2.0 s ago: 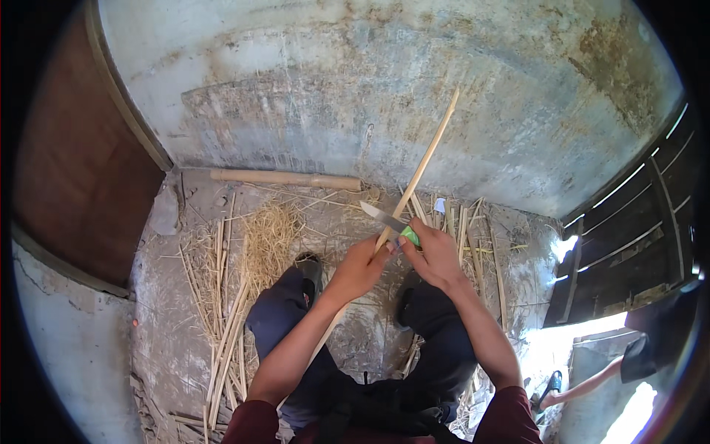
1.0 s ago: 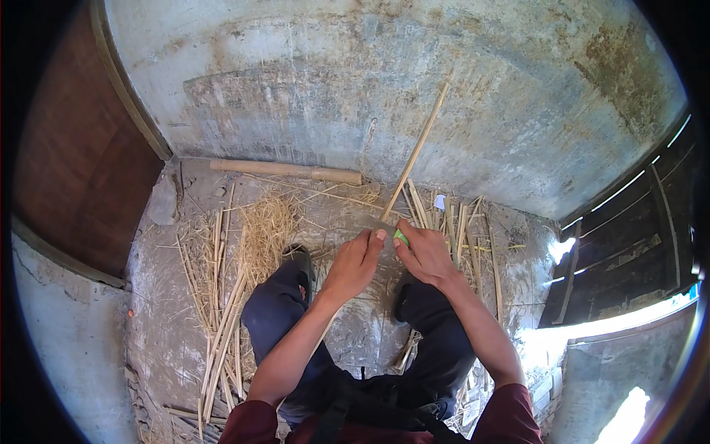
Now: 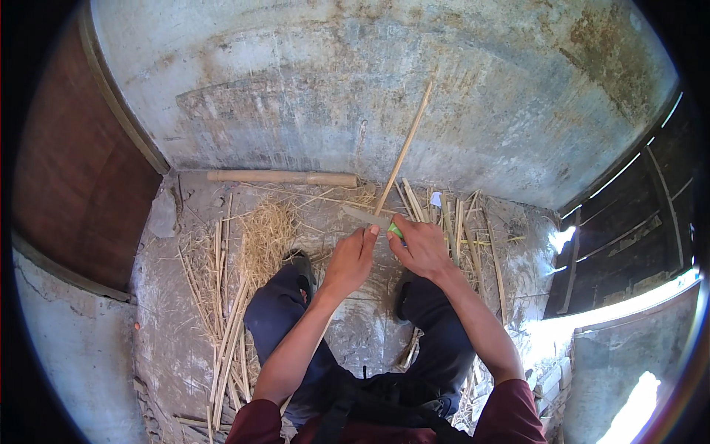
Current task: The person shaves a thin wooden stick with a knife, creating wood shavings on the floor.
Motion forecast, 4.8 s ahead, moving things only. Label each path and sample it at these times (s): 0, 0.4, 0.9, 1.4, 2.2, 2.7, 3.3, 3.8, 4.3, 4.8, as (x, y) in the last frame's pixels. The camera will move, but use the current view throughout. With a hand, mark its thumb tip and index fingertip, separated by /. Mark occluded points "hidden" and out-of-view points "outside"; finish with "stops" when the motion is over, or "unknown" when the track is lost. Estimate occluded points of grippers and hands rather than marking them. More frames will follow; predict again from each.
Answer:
long thin bamboo stick: (365, 235) (364, 236) (375, 242) (372, 239) (369, 242) (380, 248) (362, 269) (344, 261) (367, 232) (366, 235)
green-handled knife: (387, 225) (386, 225) (426, 191) (394, 221) (397, 213) (433, 181) (447, 173) (437, 178) (395, 211) (379, 233)
left hand: (373, 226)/(370, 242) (373, 226)/(369, 243) (381, 239)/(371, 253) (375, 245)/(373, 254) (371, 244)/(367, 251) (384, 253)/(377, 259) (363, 279)/(355, 279) (338, 281)/(340, 296) (362, 236)/(374, 255) (373, 246)/(377, 260)
right hand: (390, 235)/(398, 227) (389, 234)/(399, 227) (427, 199)/(435, 200) (397, 231)/(405, 223) (399, 225)/(406, 220) (435, 194)/(441, 195) (446, 181)/(450, 184) (437, 185)/(435, 189) (397, 222)/(404, 212) (385, 243)/(394, 235)

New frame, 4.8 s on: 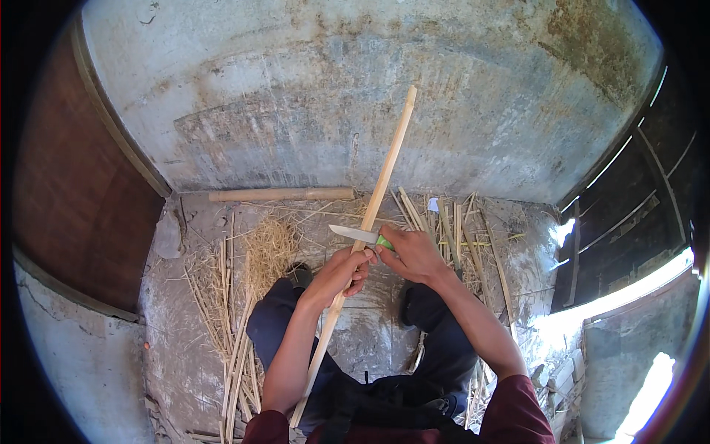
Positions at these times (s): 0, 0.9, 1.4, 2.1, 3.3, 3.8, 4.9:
long thin bamboo stick: (361, 242) (358, 247) (358, 247) (360, 246) (368, 263) (351, 251) (352, 252)
green-handled knife: (374, 239) (368, 242) (369, 241) (377, 226) (406, 204) (373, 237) (365, 247)
left hand: (368, 252)/(373, 265) (360, 244)/(370, 272) (359, 245)/(368, 272) (362, 246)/(368, 274) (371, 260)/(378, 282) (360, 250)/(359, 262) (358, 248)/(361, 264)
right hand: (380, 248)/(389, 240) (374, 253)/(381, 243) (375, 250)/(383, 242) (383, 236)/(390, 228) (410, 214)/(415, 210) (379, 247)/(387, 241) (372, 257)/(380, 250)

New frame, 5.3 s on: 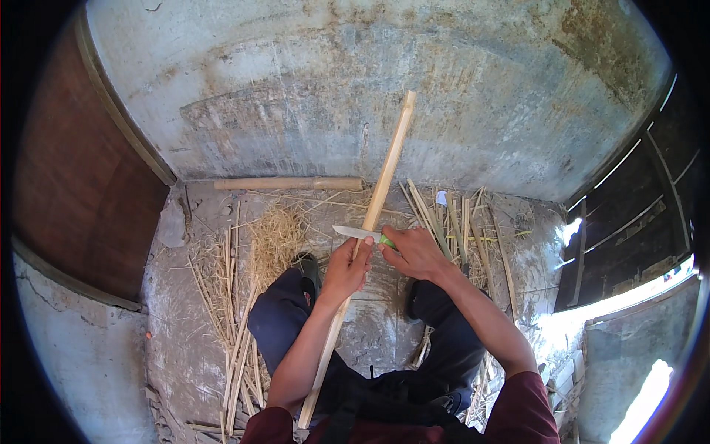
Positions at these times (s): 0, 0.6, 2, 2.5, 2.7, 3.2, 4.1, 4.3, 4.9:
long thin bamboo stick: (363, 243) (362, 241) (376, 257) (365, 250) (363, 249) (365, 248) (363, 246) (365, 246) (373, 256)
green-handled knife: (377, 236) (379, 234) (444, 178) (393, 220) (389, 227) (382, 235) (381, 232) (389, 220) (422, 189)
left hand: (370, 237)/(370, 254) (370, 240)/(372, 243) (382, 260)/(379, 270) (365, 242)/(374, 261) (364, 238)/(375, 256) (364, 238)/(375, 257) (363, 238)/(371, 258) (364, 240)/(372, 259) (375, 250)/(378, 268)
right hand: (383, 247)/(392, 241) (385, 243)/(394, 238) (443, 186)/(447, 186) (396, 228)/(404, 219) (392, 235)/(401, 226) (388, 243)/(397, 237) (386, 240)/(395, 234) (391, 232)/(400, 226) (418, 202)/(427, 198)

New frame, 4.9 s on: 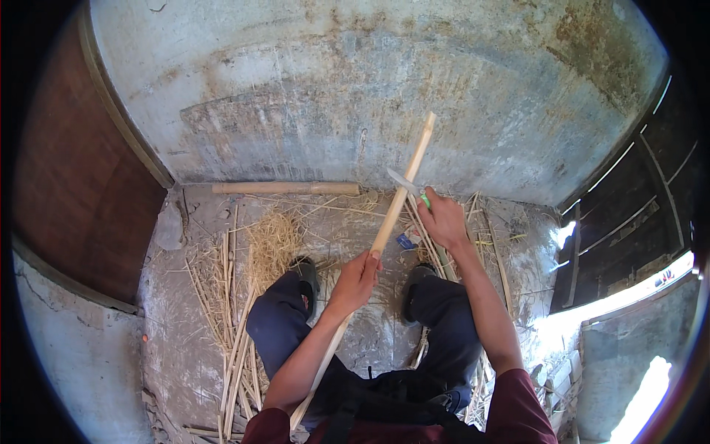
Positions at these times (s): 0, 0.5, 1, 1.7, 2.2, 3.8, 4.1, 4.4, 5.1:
long thin bamboo stick: (373, 258) (371, 258) (369, 256) (370, 249) (364, 246) stops
green-handled knife: (419, 193) (396, 222) (395, 227) (401, 228) (381, 234) stops
left hand: (374, 252)/(377, 269) (375, 254)/(379, 262) (372, 249)/(382, 254) (372, 247)/(380, 249) (368, 245)/(371, 248) (363, 236)/(367, 253) stops
right hand: (416, 205)/(424, 202) (397, 233)/(404, 218) (399, 235)/(402, 229) (398, 239)/(402, 222) (390, 243)/(386, 232) (387, 246)/(383, 239) (389, 245)/(385, 238) (389, 242)/(386, 237) (389, 236)/(388, 232)

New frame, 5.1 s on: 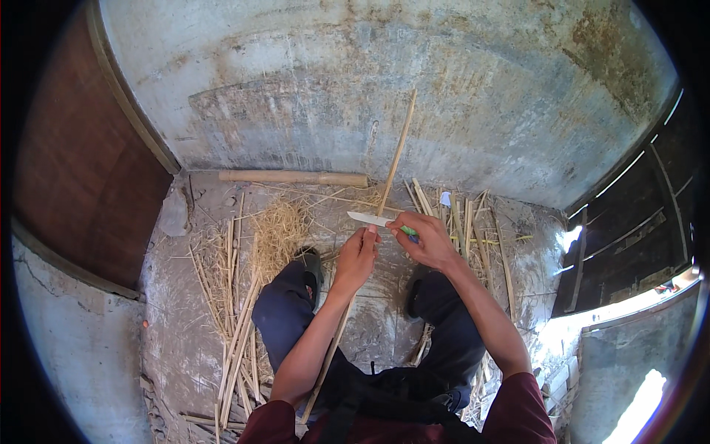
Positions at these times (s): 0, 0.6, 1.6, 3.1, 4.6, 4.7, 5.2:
long thin bamboo stick: (371, 240) (386, 253) (377, 262) (374, 239) stops
green-handled knife: (389, 224) (433, 191) (440, 176) (412, 210) (388, 229) stops
left hand: (372, 226)/(378, 243) (387, 244)/(390, 259) (379, 258)/(380, 273) (373, 238)/(380, 246) (378, 232)/(378, 249) stops
right hand: (399, 230)/(398, 225) (433, 197)/(433, 194) (445, 180)/(445, 175) (417, 215)/(417, 207) (395, 238)/(394, 233) stops

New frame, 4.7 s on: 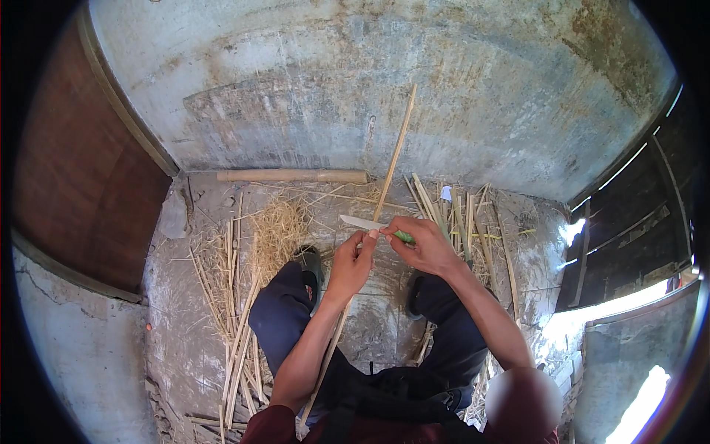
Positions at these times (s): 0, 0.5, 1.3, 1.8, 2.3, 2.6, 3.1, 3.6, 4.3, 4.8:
long thin bamboo stick: (369, 239) (370, 239) (367, 237) (379, 247) (387, 257) (386, 264) (378, 269) (379, 277) (367, 261) (348, 241)
green-handled knife: (384, 229) (384, 227) (382, 224) (416, 190) (440, 176) (447, 173) (436, 184) (467, 164) (463, 174) (462, 162)
left hand: (374, 231)/(374, 249) (373, 229)/(373, 249) (371, 230)/(369, 246) (385, 243)/(378, 257) (391, 257)/(382, 268) (391, 264)/(382, 274) (384, 268)/(374, 278) (383, 278)/(372, 286) (373, 259)/(367, 274) (348, 213)/(362, 246)
right hand: (392, 238)/(391, 233) (390, 236)/(390, 232) (393, 232)/(390, 227) (417, 198)/(416, 195) (440, 182)/(442, 180) (448, 179)/(450, 178) (442, 185)/(442, 185) (461, 173)/(461, 170) (467, 174)/(463, 175) (463, 170)/(465, 162)

